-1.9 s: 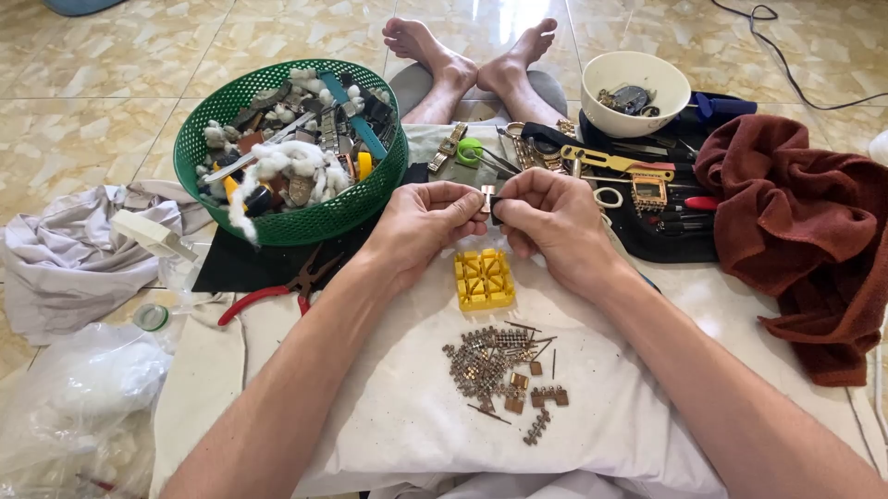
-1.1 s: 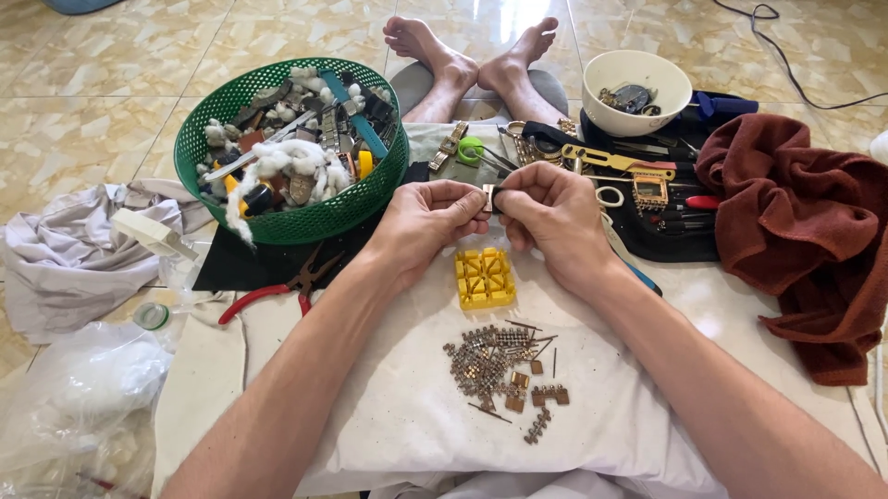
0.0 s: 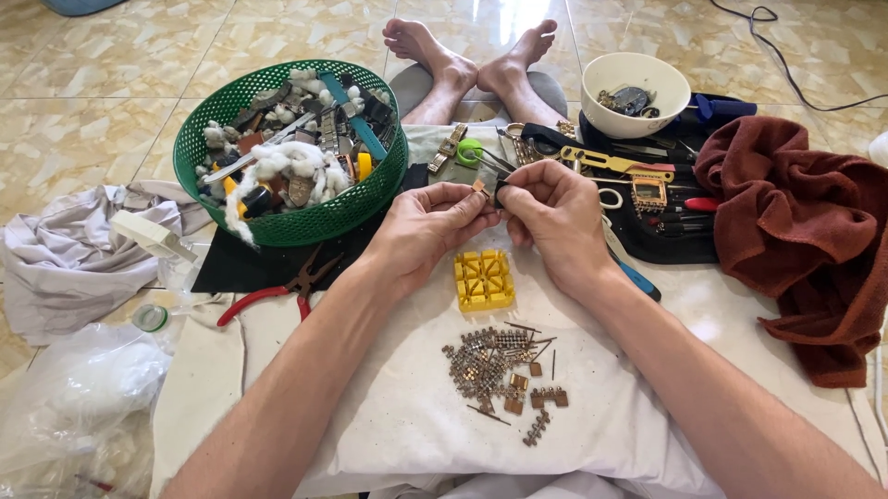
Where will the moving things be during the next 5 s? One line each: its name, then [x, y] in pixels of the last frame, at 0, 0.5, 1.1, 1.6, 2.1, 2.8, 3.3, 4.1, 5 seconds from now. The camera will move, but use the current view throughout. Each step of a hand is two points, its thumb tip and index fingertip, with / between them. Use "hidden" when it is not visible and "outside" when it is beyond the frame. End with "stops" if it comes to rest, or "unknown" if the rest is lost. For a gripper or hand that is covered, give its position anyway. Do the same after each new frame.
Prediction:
left hand: [481, 194]/[483, 192] [479, 192]/[477, 188] [497, 212]/[490, 176] [493, 213]/[492, 182] stops

